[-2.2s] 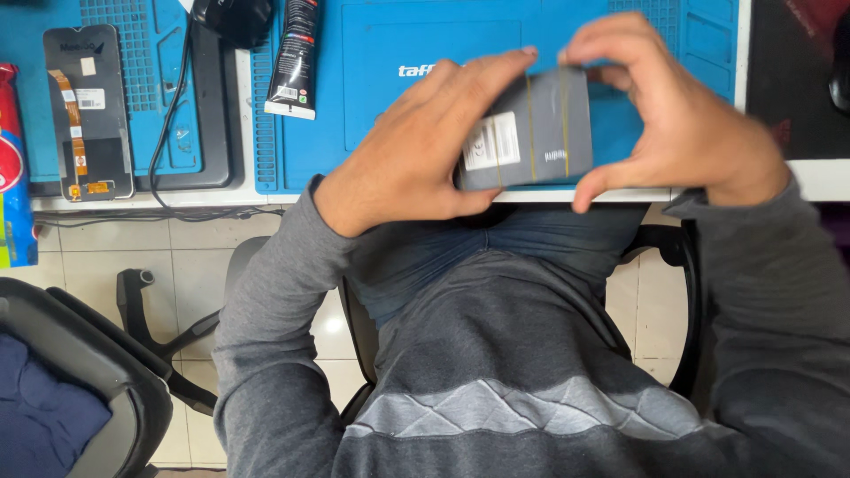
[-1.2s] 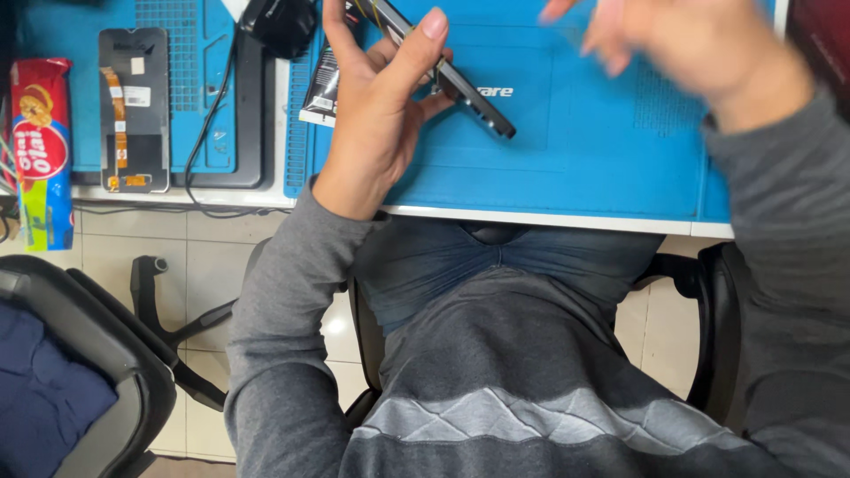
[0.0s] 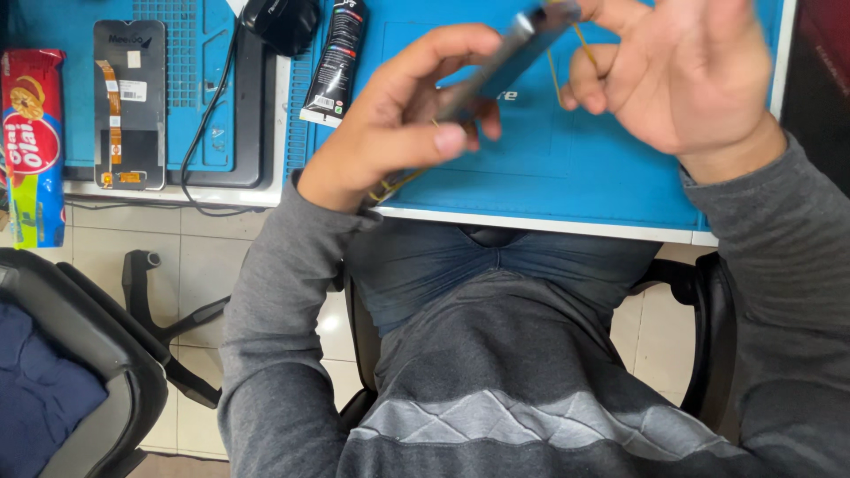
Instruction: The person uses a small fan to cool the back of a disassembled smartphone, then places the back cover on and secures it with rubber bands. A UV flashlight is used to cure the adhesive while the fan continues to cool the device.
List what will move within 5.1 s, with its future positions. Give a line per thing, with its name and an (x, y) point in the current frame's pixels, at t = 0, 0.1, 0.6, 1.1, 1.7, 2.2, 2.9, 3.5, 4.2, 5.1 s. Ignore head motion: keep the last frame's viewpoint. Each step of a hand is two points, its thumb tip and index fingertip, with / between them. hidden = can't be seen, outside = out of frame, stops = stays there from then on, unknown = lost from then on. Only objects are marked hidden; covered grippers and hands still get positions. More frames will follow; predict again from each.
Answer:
black smartphone: (478, 93) (475, 98) (476, 73) (498, 112) (489, 200) (475, 115) (507, 143) (514, 144) (458, 44) (414, 78)
yellow rubber band: (568, 60) (561, 97) (511, 95) (543, 159) (590, 180) (545, 82) (572, 139) (593, 135) (475, 15) (405, 33)
left hand: (465, 147)/(492, 53) (445, 126)/(496, 52) (509, 113)/(475, 13) (513, 202)/(448, 28) (441, 265)/(498, 99) (475, 168)/(492, 45) (497, 203)/(537, 100) (513, 192)/(550, 83) (504, 99)/outside (424, 51)/(388, 1)
right hand: outside outside (645, 191)/(602, 68) (715, 217)/(628, 195) outside/(612, 100) (572, 154)/(582, 51) (562, 204)/(585, 73) (587, 200)/(591, 78) outside outside

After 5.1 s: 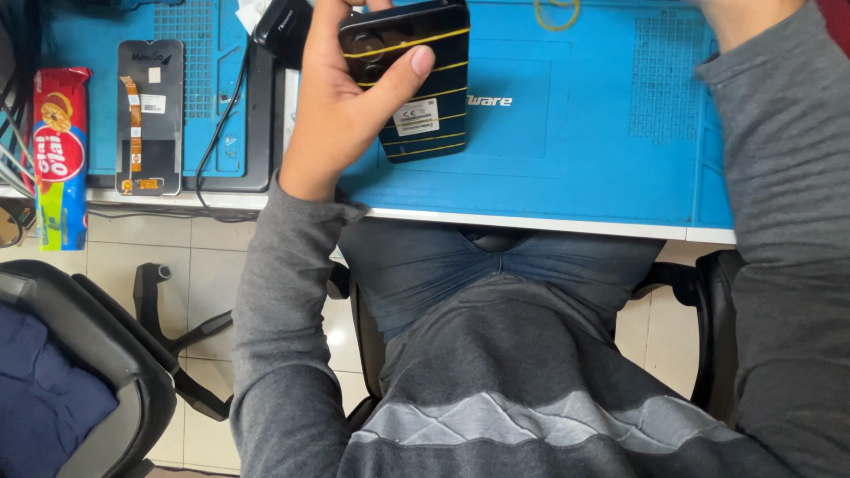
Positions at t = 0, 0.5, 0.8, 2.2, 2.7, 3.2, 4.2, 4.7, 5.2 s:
black smartphone: (414, 86) (455, 123) (470, 167) (406, 91) (409, 79) (455, 146) (444, 132) (402, 112) (421, 108)
yellow rubber band: (405, 44) (450, 50) (474, 88) hidden hidden (445, 77) hidden hidden hidden
yellow rubber band: hidden hidden (508, 25) (439, 120) (429, 91) (463, 149) (463, 141) (422, 117) (440, 113)
yellow rubber band: hidden hidden hidden hidden hidden hidden (522, 85) (457, 113) (460, 106)
left hand: (424, 60)/(389, 13) (460, 71)/(457, 13) (477, 101)/(492, 43) (357, 16)/(359, 10) (417, 33)/(390, 7) (466, 88)/(460, 37) (410, 53)/(417, 31) (302, 28)/(318, 31) (315, 31)/(347, 37)

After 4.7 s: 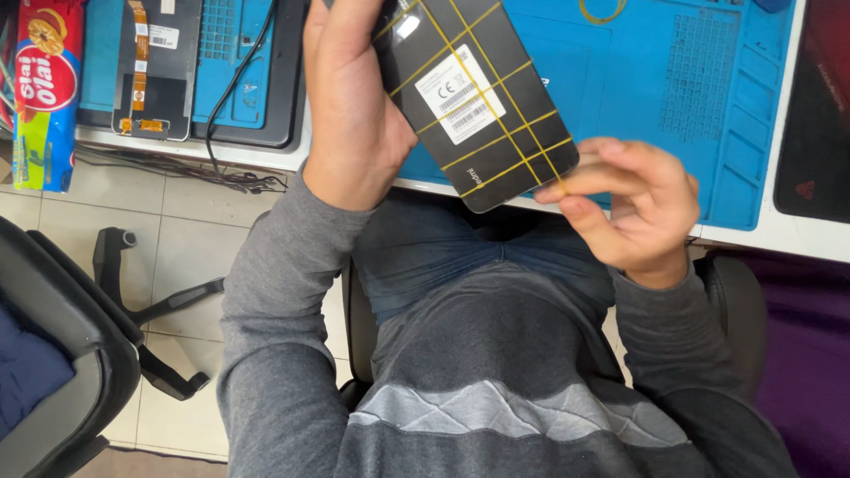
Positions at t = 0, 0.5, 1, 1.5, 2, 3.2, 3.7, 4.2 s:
black smartphone: (458, 82) (481, 79) (492, 92) (497, 94) (501, 95) (585, 113) (512, 54) (512, 61)
yellow rubber band: (478, 90) (500, 87) (512, 96) (513, 94) (518, 95) hidden hidden hidden
yellow rubber band: (507, 93) (522, 81) (537, 87) (538, 89) (543, 91) hidden hidden hidden
left hand: outside outside outside/(461, 3) outside/(468, 5) outside (571, 102)/(574, 20) (516, 24)/outside (514, 27)/outside
right hand: (563, 194)/(607, 137) (573, 184)/(605, 118) (571, 190)/(592, 152) (572, 197)/(590, 164) (574, 197)/(592, 165) (626, 53)/(615, 51) unknown

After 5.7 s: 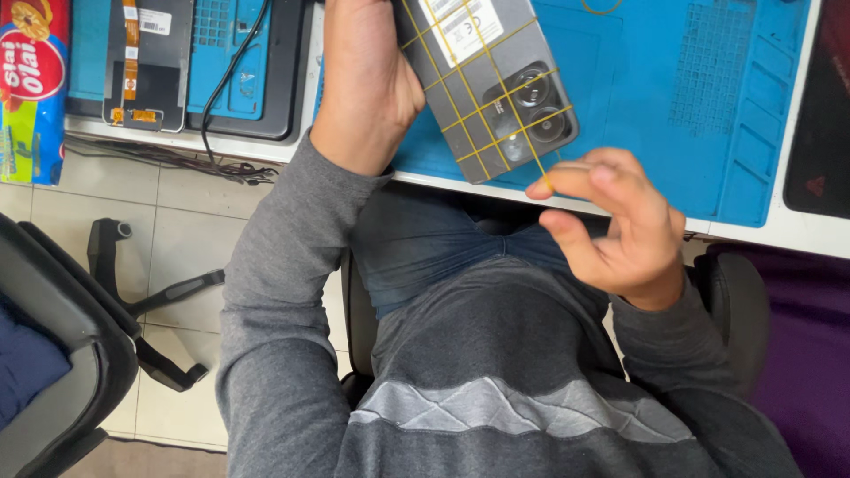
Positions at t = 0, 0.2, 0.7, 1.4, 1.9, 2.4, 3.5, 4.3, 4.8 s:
black smartphone: (481, 53) (485, 64) (488, 74) (511, 55) (536, 165) (507, 117) (499, 74) (583, 74) (582, 96)
yellow rubber band: (513, 104) (501, 83) (496, 79) hidden hidden hidden hidden hidden hidden
yellow rubber band: (600, 5) (600, 5) (600, 5) (617, 13) (634, 20) (589, 63) (533, 69) hidden hidden
left hand: outside outside outside (525, 22)/(521, 4) (567, 91)/(605, 40) (483, 13)/(496, 5) outside outside (546, 67)/(622, 99)
right hand: (536, 206)/(596, 155) (544, 176)/(602, 125) (598, 91)/(607, 51) outside/(629, 22) (649, 67)/outside (618, 161)/(648, 111) (567, 176)/(598, 126) (667, 125)/(688, 54) (627, 30)/(620, 22)

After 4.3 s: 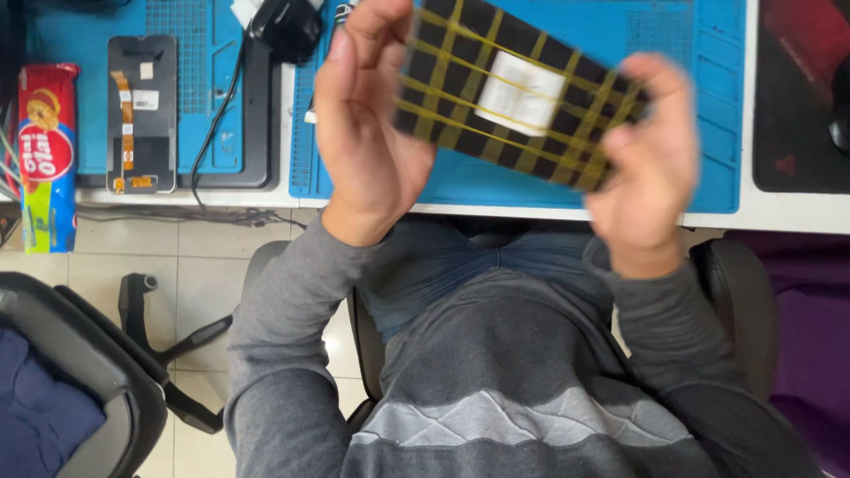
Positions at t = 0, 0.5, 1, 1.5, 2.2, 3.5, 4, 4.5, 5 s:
black smartphone: (521, 96) (542, 109) (517, 131) (515, 127) (519, 134) (524, 117) (530, 133) (544, 139) (546, 139)
small green and black fan: hidden hidden outside outside (599, 137) (549, 200) (573, 96) (644, 6) (668, 29)
left hand: (347, 37)/(410, 20) (494, 90)/(575, 109) (473, 124)/(535, 99) (469, 120)/(531, 92) (468, 125)/(518, 106) (469, 125)/(551, 130) (479, 124)/(523, 100) (490, 119)/(551, 94) (501, 129)/(535, 86)
right hand: (614, 131)/(625, 61) (579, 41)/(574, 32) (449, 1)/outside (599, 34)/outside (613, 198)/(563, 156) (605, 227)/(520, 261) (575, 154)/(543, 142) (616, 63)/(597, 30) (655, 81)/(633, 53)

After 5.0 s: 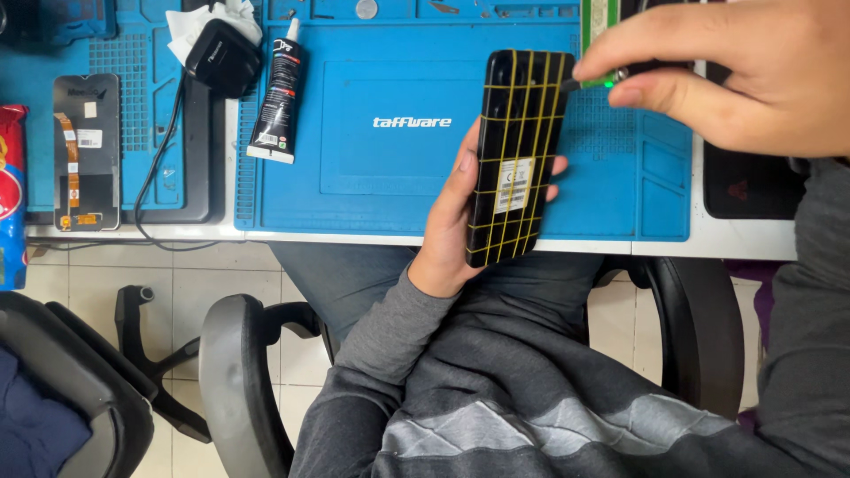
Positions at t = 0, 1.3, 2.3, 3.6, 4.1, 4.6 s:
black smartphone: (518, 157) (503, 151) (518, 145) (523, 154) (554, 198) (536, 195)
small green and black fan: (631, 40) (639, 74) (547, 181) (576, 153) (749, 143) (753, 132)
left hand: (468, 151)/(507, 101) (441, 142)/(518, 119) (486, 154)/(495, 110) (470, 152)/(506, 112) (466, 193)/(531, 146) (463, 178)/(550, 160)
right hand: (621, 95)/(597, 67) (638, 159)/(603, 130) (587, 228)/(525, 235) (601, 218)/(549, 203) (693, 194)/(677, 129) (725, 197)/(741, 81)

